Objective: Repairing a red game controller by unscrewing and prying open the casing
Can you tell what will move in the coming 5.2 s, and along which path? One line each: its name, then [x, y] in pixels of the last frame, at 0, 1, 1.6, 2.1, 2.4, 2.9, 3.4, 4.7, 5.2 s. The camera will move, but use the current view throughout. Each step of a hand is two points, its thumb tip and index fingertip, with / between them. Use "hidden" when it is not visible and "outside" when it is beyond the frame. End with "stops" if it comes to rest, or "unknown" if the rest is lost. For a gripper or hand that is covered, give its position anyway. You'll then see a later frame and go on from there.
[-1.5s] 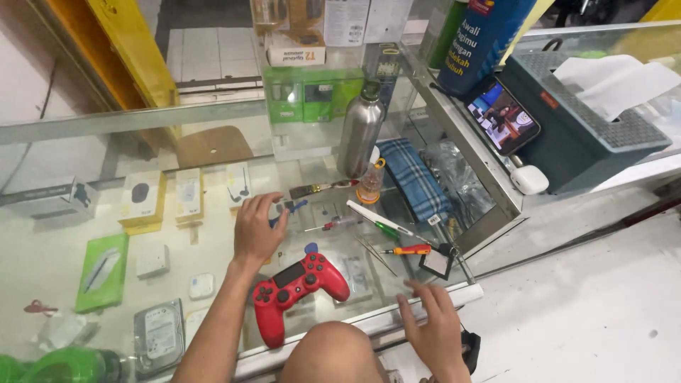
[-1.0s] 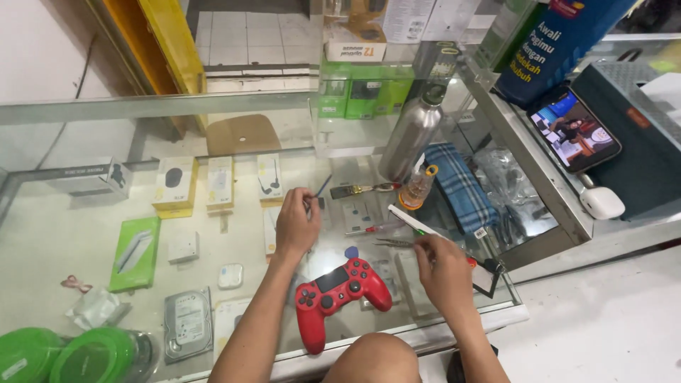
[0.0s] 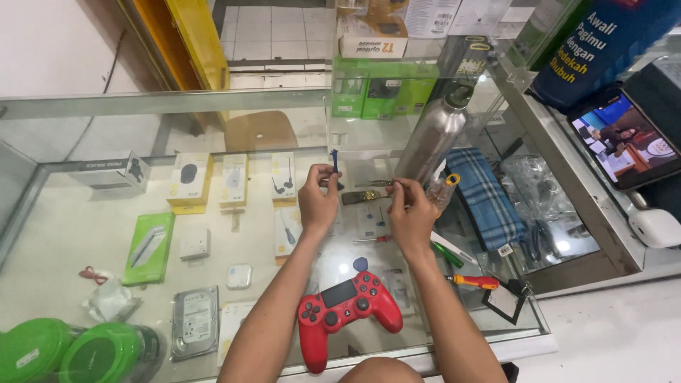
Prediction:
blue plastic pry tool: [335, 167] [338, 180] [343, 172] [340, 173] [343, 172] [343, 171] [344, 172] [347, 168] [349, 167]
metal tweezers: [380, 184] [382, 181] [379, 187] [376, 190] [377, 187] [383, 198] [369, 191] [342, 172] [344, 176]
left hand: [333, 175]/[334, 172] [343, 186]/[343, 173] [352, 200]/[355, 199] [345, 195]/[352, 193] [345, 195]/[352, 193] [343, 192]/[349, 190] [364, 194]/[368, 184] [351, 177]/[344, 184] [354, 178]/[347, 180]
right hand: [399, 185]/[394, 182] [401, 184]/[395, 177] [404, 184]/[390, 180] [400, 189]/[385, 185] [399, 187]/[387, 183] [412, 198]/[402, 199] [389, 189]/[389, 177] [385, 187]/[385, 187] [385, 188]/[385, 188]

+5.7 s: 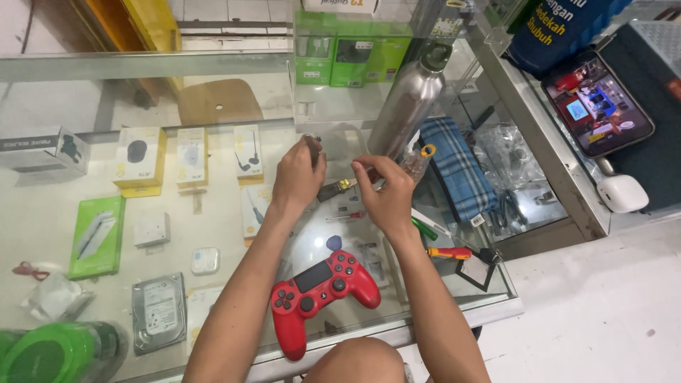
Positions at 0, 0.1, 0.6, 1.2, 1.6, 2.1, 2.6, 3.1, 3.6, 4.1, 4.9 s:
blue plastic pry tool: [318, 139] [318, 139] [316, 140] [301, 146] [311, 154] [310, 151] [310, 151] [311, 151] [311, 151] [311, 151] hidden
metal tweezers: [313, 148] [312, 148] [308, 147] [291, 150] [286, 151] [297, 151] [292, 154] [314, 146] [307, 146] [294, 154] [334, 153]
left hand: [320, 153]/[319, 153] [320, 152]/[317, 153] [317, 153]/[315, 151] [307, 156]/[295, 154] [302, 157]/[280, 150] [314, 160]/[290, 151] [311, 157]/[282, 155] [325, 158]/[307, 136] [323, 157]/[308, 150] [315, 159]/[278, 144] [337, 157]/[332, 162]
right hand: [355, 163]/[356, 162] [355, 163]/[356, 163] [354, 164]/[354, 164] [355, 164]/[355, 164] [354, 163]/[354, 164] [353, 165]/[353, 165] [351, 166]/[350, 167] [348, 167]/[348, 168] [348, 168]/[347, 168] [349, 168]/[348, 168] [354, 158]/[337, 160]

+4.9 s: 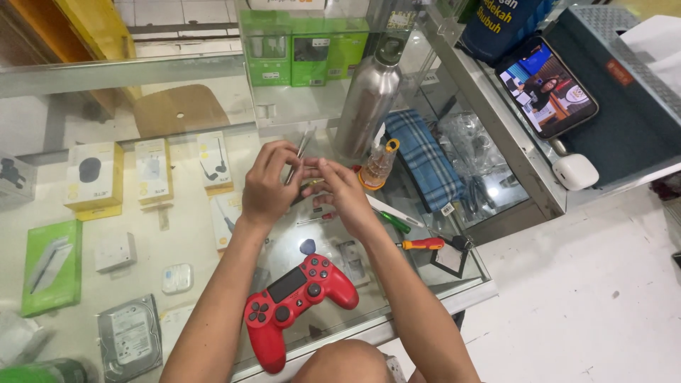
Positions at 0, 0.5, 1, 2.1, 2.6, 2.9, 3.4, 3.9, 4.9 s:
metal tweezers: [298, 156] [286, 159] [287, 160] [288, 161] [288, 160] [288, 158] [288, 158] [289, 159] [331, 173]
left hand: [302, 159]/[296, 166] [288, 163]/[279, 160] [282, 166]/[284, 155] [283, 169]/[284, 164] [281, 168]/[283, 160] [279, 169]/[283, 160] [278, 169]/[285, 161] [278, 170]/[284, 159] [322, 172]/[315, 152]
right hand: [319, 159]/[302, 162] [312, 167]/[306, 164] [318, 164]/[311, 161] [325, 159]/[318, 157] [326, 159]/[317, 157] [324, 160]/[317, 158] [323, 161]/[316, 159] [321, 163]/[314, 160] [337, 152]/[328, 151]

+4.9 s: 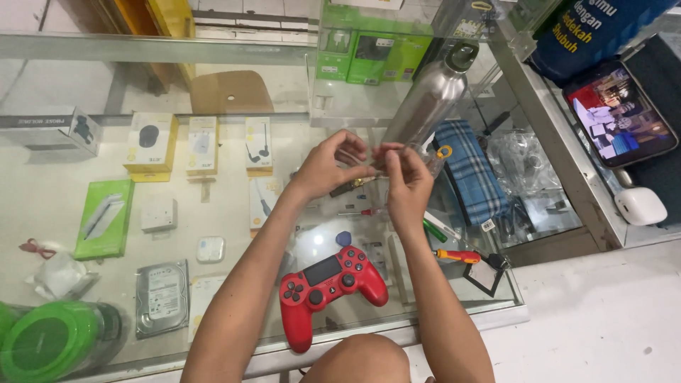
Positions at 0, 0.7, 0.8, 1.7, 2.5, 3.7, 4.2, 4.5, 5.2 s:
metal tweezers: [381, 170] [391, 156] [401, 157] hidden [399, 164] [397, 159] [396, 154] [390, 162] [376, 163]
clear-handled screwdriver with red collar: [366, 212] [366, 212] [366, 212] hidden [363, 166] [357, 148] [361, 129] [344, 118] [330, 112]
left hand: [370, 169]/[365, 148] [361, 195]/[362, 178] [365, 210]/[366, 193] [365, 209]/[360, 207] [355, 184]/[346, 178] [350, 165]/[344, 160] [358, 150]/[352, 142] [351, 135]/[350, 125] [340, 116]/[333, 100]
right hand: [390, 151]/[381, 148] [388, 158]/[380, 149] [393, 156]/[384, 149] [376, 162]/[369, 157] [391, 157]/[387, 151] [390, 157]/[382, 151] [387, 157]/[384, 145] [383, 160]/[375, 154] [366, 164]/[358, 160]

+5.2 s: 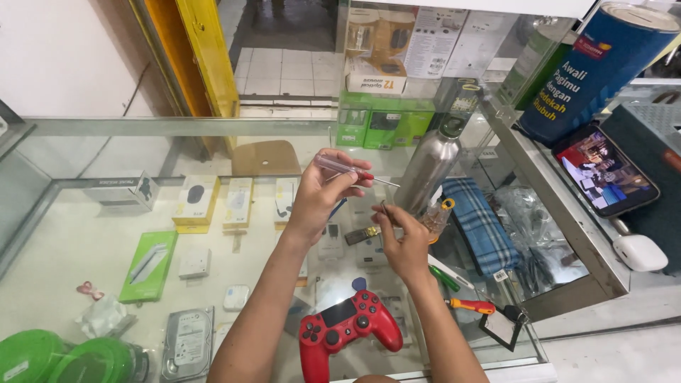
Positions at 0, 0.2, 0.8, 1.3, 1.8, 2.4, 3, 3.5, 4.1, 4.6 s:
metal tweezers: [387, 213] [388, 211] [385, 212] [382, 209] [375, 211] [378, 214] [373, 219] [393, 220] [393, 225] [383, 233]
clear-handled screwdriver with red collar: [347, 170] [346, 169] [351, 173] [351, 195] [347, 199] [347, 204] [344, 213] [339, 228] [361, 266] [361, 266]
left hand: [355, 173]/[350, 161] [355, 172]/[352, 160] [360, 182]/[346, 168] [352, 207]/[351, 190] [342, 208]/[360, 196] [342, 212]/[355, 200] [344, 225]/[347, 212] [332, 237]/[333, 234] [343, 213]/[338, 202] [313, 225]/[335, 220]
right hand: [379, 214]/[372, 210] [380, 213]/[373, 207] [378, 216]/[370, 213] [379, 217]/[369, 209] [375, 219]/[366, 208] [374, 219]/[365, 211] [371, 225]/[362, 216] [380, 225]/[384, 211] [388, 232]/[387, 220] [386, 240]/[378, 228]

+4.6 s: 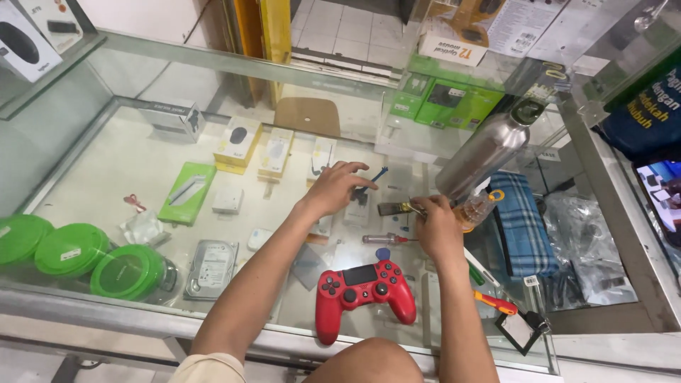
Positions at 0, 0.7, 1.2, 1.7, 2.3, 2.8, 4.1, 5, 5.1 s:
red game controller: [363, 287] [363, 287] [363, 287] [368, 286] [332, 225] [329, 202] [342, 213] [354, 214] [355, 217]
blue plastic pry tool: [371, 181] [356, 170] [349, 178] [338, 176] stops
metal tweezers: [417, 210] [422, 201] [414, 197] [417, 202] [463, 177] [442, 183] hidden hidden hidden
small paintbrush with red-tipped handle: [405, 207] [408, 193] [402, 183] [406, 191] [408, 184] [393, 210] [405, 197] [421, 186] [397, 202]
left hand: [349, 186]/[373, 186] [361, 174]/[364, 171] [352, 180]/[351, 168] [362, 320]/[345, 264] [320, 257]/[302, 217] [312, 230]/[309, 193] [325, 232]/[325, 194] [335, 240]/[332, 192] [336, 240]/[334, 193]
right hand: [419, 216]/[414, 203] [417, 205]/[421, 196] [408, 198]/[412, 187] [409, 205]/[414, 195] [439, 183]/[440, 183] [428, 187]/[424, 195] [430, 187]/[426, 192] [452, 184]/[447, 190] [441, 188]/[438, 196]

